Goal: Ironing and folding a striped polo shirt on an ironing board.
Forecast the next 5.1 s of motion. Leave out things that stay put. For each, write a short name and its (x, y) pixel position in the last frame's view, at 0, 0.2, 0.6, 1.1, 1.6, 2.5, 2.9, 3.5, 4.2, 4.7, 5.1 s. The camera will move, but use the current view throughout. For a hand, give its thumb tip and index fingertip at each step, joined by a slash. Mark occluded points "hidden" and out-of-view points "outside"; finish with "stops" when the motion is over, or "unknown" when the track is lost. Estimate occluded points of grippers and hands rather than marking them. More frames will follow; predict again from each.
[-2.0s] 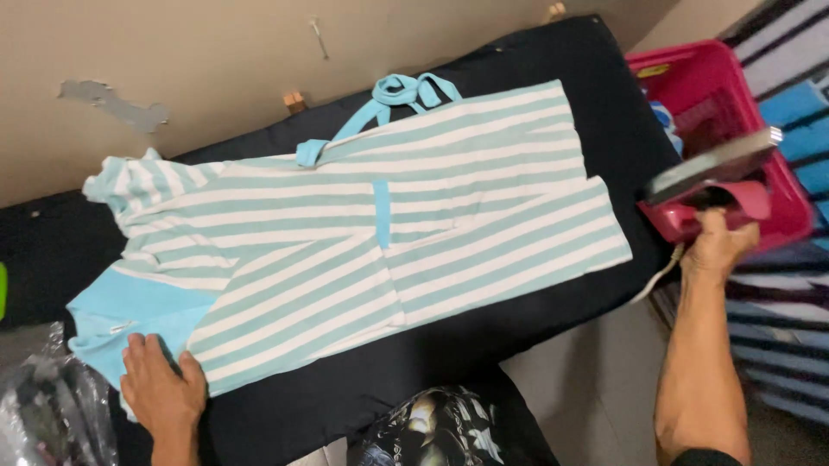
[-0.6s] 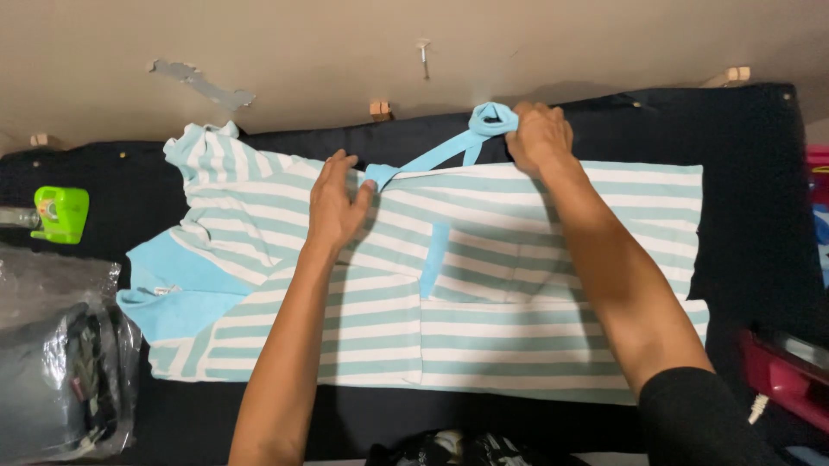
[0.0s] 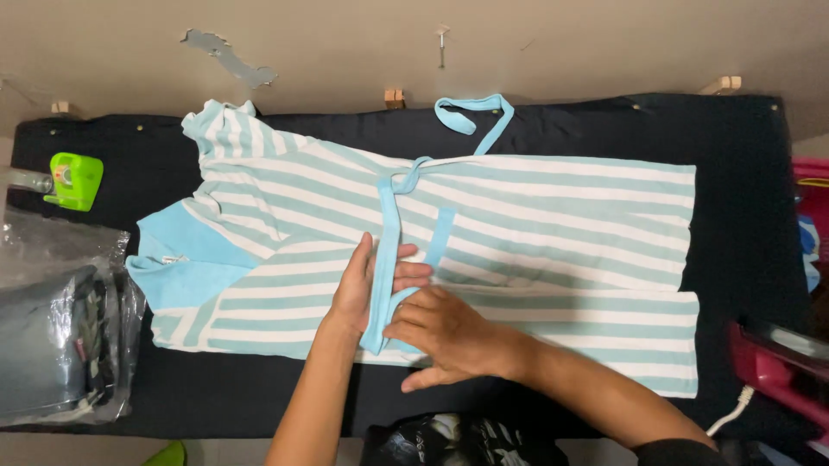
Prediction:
light blue fabric belt: (386, 252) (370, 249) (367, 233) (379, 284) (383, 291) (403, 256) (383, 256) (443, 289) (502, 231) (502, 226) (509, 228)
left hand: (369, 236)/(412, 247) (336, 252)/(363, 258) (333, 271)/(328, 260) (303, 273)/(309, 264) (382, 340)/(335, 310) (378, 259)/(368, 232) (342, 244)/(341, 221) (433, 306)/(406, 252) (399, 276)/(386, 242) (471, 264)/(458, 233) (524, 278)/(533, 265)
right hand: (404, 368)/(390, 317) (436, 235)/(448, 212) (491, 113)/(508, 109) (411, 334)/(406, 314) (434, 356)/(439, 345) (437, 355)/(443, 331) (454, 349)/(461, 342) (445, 312)/(467, 257) (597, 285)/(594, 244) (536, 290)/(574, 273) (574, 327)/(582, 306)

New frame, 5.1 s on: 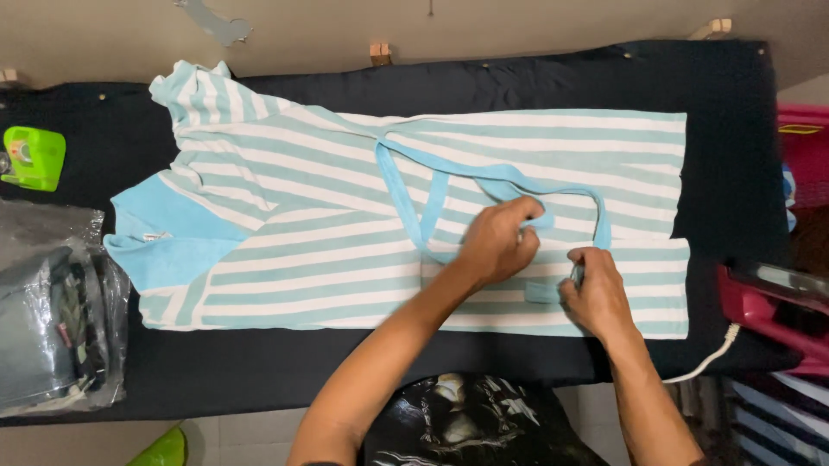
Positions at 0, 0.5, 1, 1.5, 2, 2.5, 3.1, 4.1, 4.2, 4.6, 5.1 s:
teal and white striped shirt: (402, 223) (402, 223) (402, 223) (402, 223) (402, 223) (402, 223) (402, 223) (402, 223) (402, 223) (430, 226) (432, 214)
light blue fabric belt: (505, 181) (521, 191) (544, 205) (527, 196) (543, 192) (548, 195) (539, 190) (523, 188) (521, 192) (526, 202) (526, 202)
left hand: (523, 227)/(531, 214) (556, 284)/(564, 269) (512, 218)/(507, 188) (407, 193)/(423, 152) (428, 169)/(432, 161) (433, 177)/(441, 144) (467, 217)/(470, 185) (508, 213)/(517, 191) (466, 201)/(471, 175) (243, 106)/(216, 83) (186, 91)/(164, 82)
right hand: (572, 277)/(580, 255) (650, 223)/(642, 190) (641, 219)/(654, 201) (644, 216)/(673, 180) (680, 229)/(690, 226) (583, 246)/(601, 240) (659, 216)/(646, 213) (589, 210)/(602, 196) (616, 185)/(626, 170) (652, 165)/(663, 126) (696, 169)/(715, 157)

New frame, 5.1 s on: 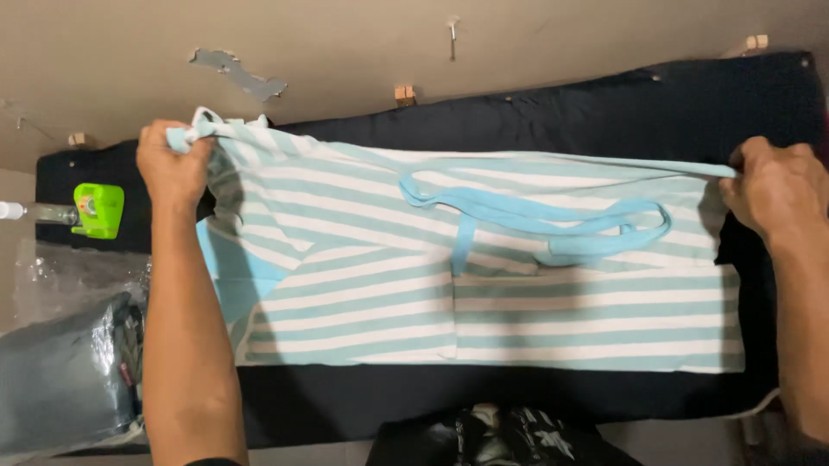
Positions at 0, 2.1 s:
teal and white striped shirt: (453, 252) (414, 312)
left hand: (207, 140)/(186, 134) (232, 285)/(215, 283)

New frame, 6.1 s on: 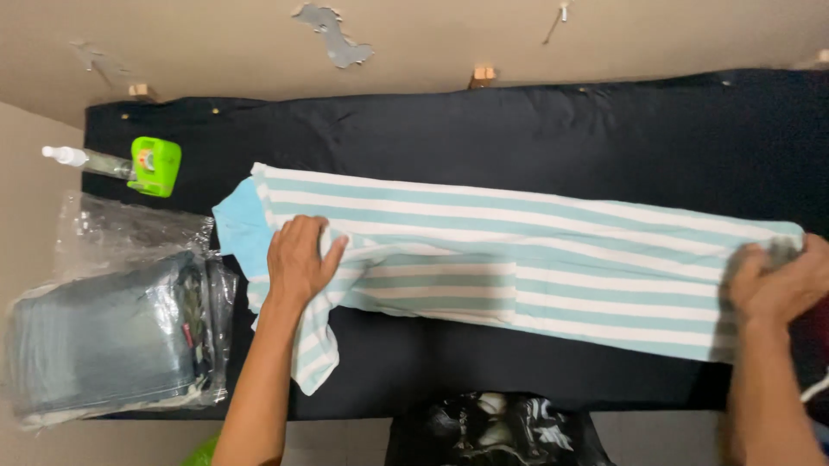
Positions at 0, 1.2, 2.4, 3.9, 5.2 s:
teal and white striped shirt: (499, 259) (504, 258) (472, 251) stops
pink clothes iron: hidden outside hidden (294, 203) (268, 189)
left hand: (342, 239)/(325, 225) (470, 255)/(454, 221) (319, 250)/(281, 236) (242, 192)/(223, 191) (269, 231)/(265, 239)
right hand: (764, 265)/(799, 252) (746, 274)/(775, 266) unknown

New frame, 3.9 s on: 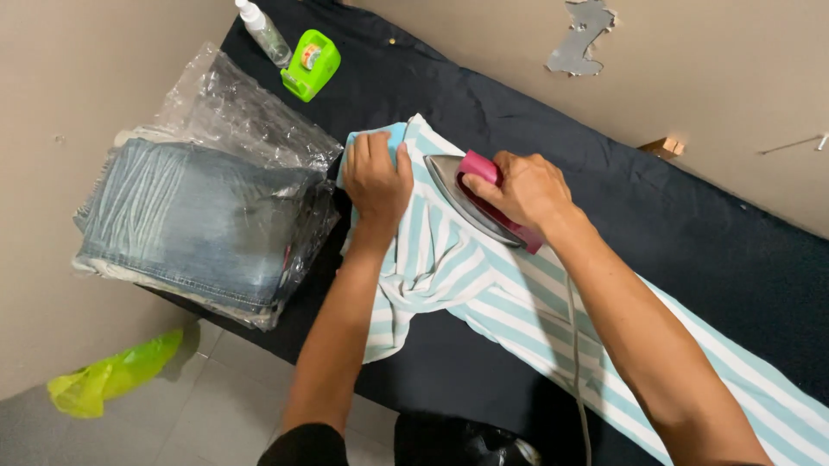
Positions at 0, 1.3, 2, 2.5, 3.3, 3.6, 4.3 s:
teal and white striped shirt: (531, 298) (531, 298) (531, 298) (531, 298) (531, 298) (537, 313) (565, 307)
pink clothes iron: (482, 198) (456, 167) (467, 191) (530, 257) (541, 269) (538, 260) (545, 321)
left hand: (406, 150)/(389, 139) (395, 197)/(385, 202) (395, 198)/(386, 204) (394, 198)/(385, 206) (434, 160)/(415, 134) (432, 125)/(421, 122) (428, 120)/(415, 120)
right hand: (465, 185)/(498, 185) (445, 149)/(479, 150) (454, 178)/(490, 177) (520, 235)/(553, 237) (537, 253)/(553, 251) (538, 247)/(557, 244) (539, 317)/(561, 317)

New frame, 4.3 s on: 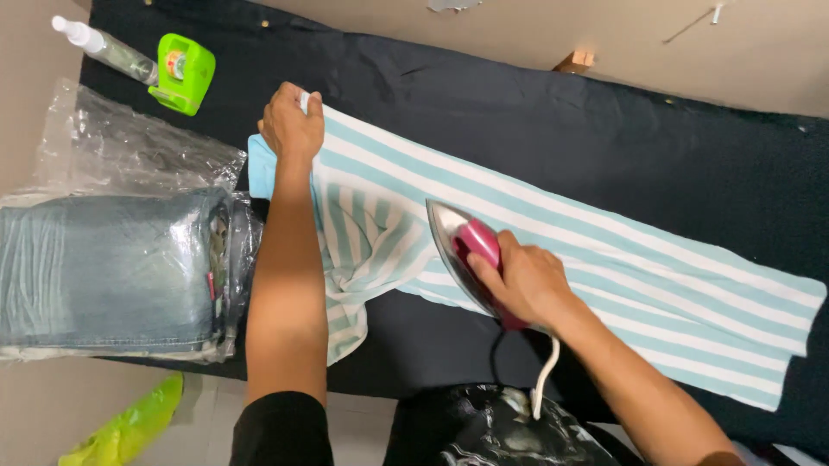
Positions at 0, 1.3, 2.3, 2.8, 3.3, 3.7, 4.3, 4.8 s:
pink clothes iron: (477, 259) (609, 251) (684, 265) (710, 302) (753, 304) (747, 310) (768, 289) (713, 279)
left hand: (316, 97)/(304, 102) (466, 191)/(440, 148) stops
right hand: (471, 257)/(497, 250) (602, 252)/(632, 251) (683, 255)/(712, 255) (713, 303)/(730, 294) (754, 314)/(776, 305) (748, 322)/(763, 306) (773, 280)/(792, 280) (718, 291)/(737, 278)

